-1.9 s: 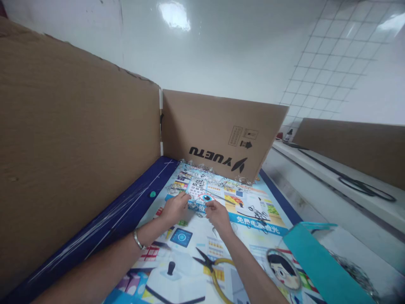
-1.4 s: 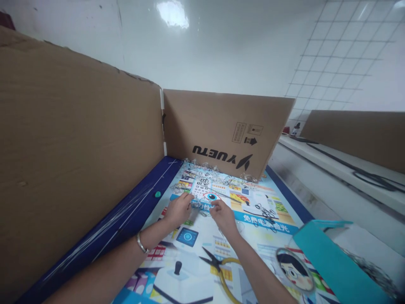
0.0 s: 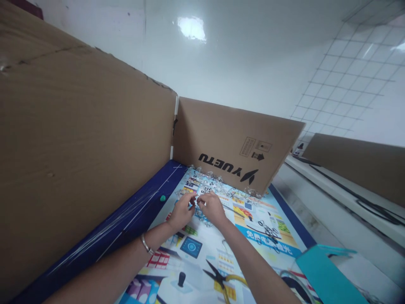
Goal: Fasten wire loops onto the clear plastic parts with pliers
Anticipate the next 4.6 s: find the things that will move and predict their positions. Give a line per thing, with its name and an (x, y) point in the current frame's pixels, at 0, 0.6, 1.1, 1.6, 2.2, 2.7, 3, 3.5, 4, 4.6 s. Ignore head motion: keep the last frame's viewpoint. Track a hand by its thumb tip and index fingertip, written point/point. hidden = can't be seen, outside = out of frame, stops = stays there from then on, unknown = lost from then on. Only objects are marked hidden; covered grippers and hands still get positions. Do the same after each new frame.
left hand: (191, 206)/(197, 196) (192, 209)/(199, 200) (192, 211)/(199, 203) (193, 211)/(199, 202) (186, 197)/(189, 199) (188, 201)/(193, 199) (188, 203)/(192, 198) (189, 204)/(192, 201) (191, 204)/(193, 203) (192, 205)/(194, 204)
right hand: (201, 203)/(197, 204) (202, 205)/(197, 207) (202, 206)/(199, 207) (202, 206)/(199, 207) (201, 205)/(198, 207) (202, 203)/(199, 205) (201, 204)/(198, 205) (201, 208)/(198, 208) (203, 210)/(199, 208) (214, 209)/(210, 208)

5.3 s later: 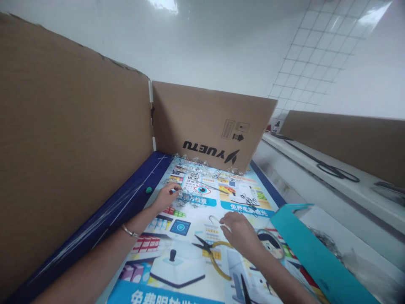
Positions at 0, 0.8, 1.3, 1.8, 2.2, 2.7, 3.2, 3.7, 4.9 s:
red-handled scissors: (246, 292) (246, 292) (246, 292) (246, 292) (246, 292) outside outside outside outside
thin silver wire: (175, 189) (176, 189) (169, 182) (171, 182) (171, 178) (184, 179) (210, 232) (229, 272) (217, 244)
left hand: (177, 192)/(181, 190) (177, 191)/(180, 190) (170, 182)/(171, 180) (172, 183)/(174, 180) (173, 180)/(174, 177) (185, 184)/(186, 180) (211, 231)/(213, 235) (231, 277)/(232, 275) (216, 245)/(221, 246)
right hand: (224, 226)/(220, 227) (216, 217)/(213, 220) (217, 217)/(218, 215) (232, 216)/(229, 219) outside/(251, 303) outside outside outside (221, 235)/(216, 221)

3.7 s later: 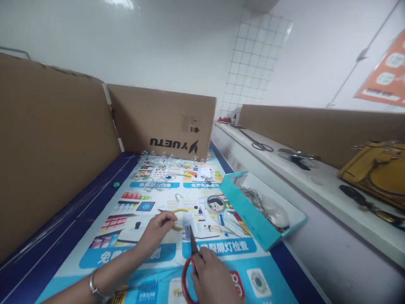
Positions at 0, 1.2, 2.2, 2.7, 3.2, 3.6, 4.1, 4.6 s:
red-handled scissors: (194, 253) (190, 238) stops
thin silver wire: (173, 220) (168, 207) (169, 209) (170, 212) (170, 215) (170, 214) (151, 195) (156, 200)
left hand: (174, 221)/(175, 221) (167, 208)/(171, 207) (167, 209)/(171, 208) (169, 212)/(172, 215) (171, 216)/(174, 218) (168, 215)/(171, 216) (150, 196)/(151, 195) (154, 201)/(156, 201)
right hand: (197, 273)/(191, 261) (179, 206)/(177, 198) (183, 199)/(185, 198) (177, 205)/(179, 200) (178, 201)/(179, 201) (177, 202)/(180, 201) (210, 185)/(209, 186) (213, 183)/(209, 178)

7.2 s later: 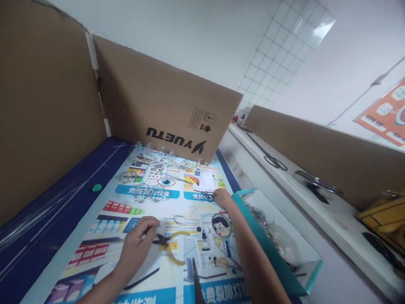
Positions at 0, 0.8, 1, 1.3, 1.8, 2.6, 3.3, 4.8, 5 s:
thin silver wire: (157, 225) (156, 226) (156, 226) (156, 228) (159, 231) (166, 218) (140, 220) (160, 246) (161, 221)
left hand: (154, 228)/(158, 227) (153, 228)/(158, 227) (153, 228)/(158, 228) (154, 229)/(160, 230) (155, 234)/(162, 235) (165, 216)/(166, 222) (121, 213)/(123, 215) (152, 257)/(153, 259) (158, 221)/(156, 226)

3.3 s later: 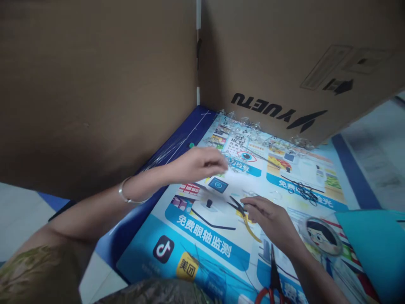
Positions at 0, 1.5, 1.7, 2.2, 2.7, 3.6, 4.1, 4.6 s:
thin silver wire: (233, 184) (246, 215) (249, 193) (239, 189) (234, 183) hidden hidden hidden
left hand: (224, 171)/(225, 174) (238, 220)/(239, 222) (248, 193)/(244, 195) (238, 187)/(234, 194) (235, 180)/(229, 189) (223, 163)/(224, 162) (223, 162)/(223, 164) (220, 160)/(223, 162)
right hand: (248, 206)/(240, 205) (254, 220)/(248, 217) (250, 197)/(249, 194) (242, 192)/(239, 191) (243, 196)/(235, 184) (238, 192)/(235, 194) (237, 189)/(233, 190) (230, 182)/(226, 183)

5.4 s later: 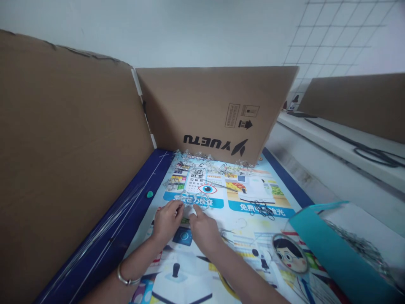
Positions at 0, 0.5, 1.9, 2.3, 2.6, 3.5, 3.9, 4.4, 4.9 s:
cluster of clear plastic parts: (189, 207) (190, 208) (192, 202) (191, 203) (190, 204) (192, 206) (192, 208) (196, 205) (198, 206)
left hand: (182, 207)/(185, 206) (184, 212)/(184, 207) (185, 193)/(185, 196) (182, 197)/(183, 197) (179, 198)/(180, 198) (186, 208)/(188, 209) (186, 211)/(188, 206) (189, 214)/(190, 213) (195, 216)/(193, 212)
right hand: (196, 221)/(193, 221) (195, 221)/(191, 219) (195, 222)/(192, 221) (196, 222)/(192, 221) (199, 222)/(193, 220) (197, 216)/(190, 219) (195, 223)/(191, 228) (206, 209)/(202, 211) (208, 207)/(204, 208)

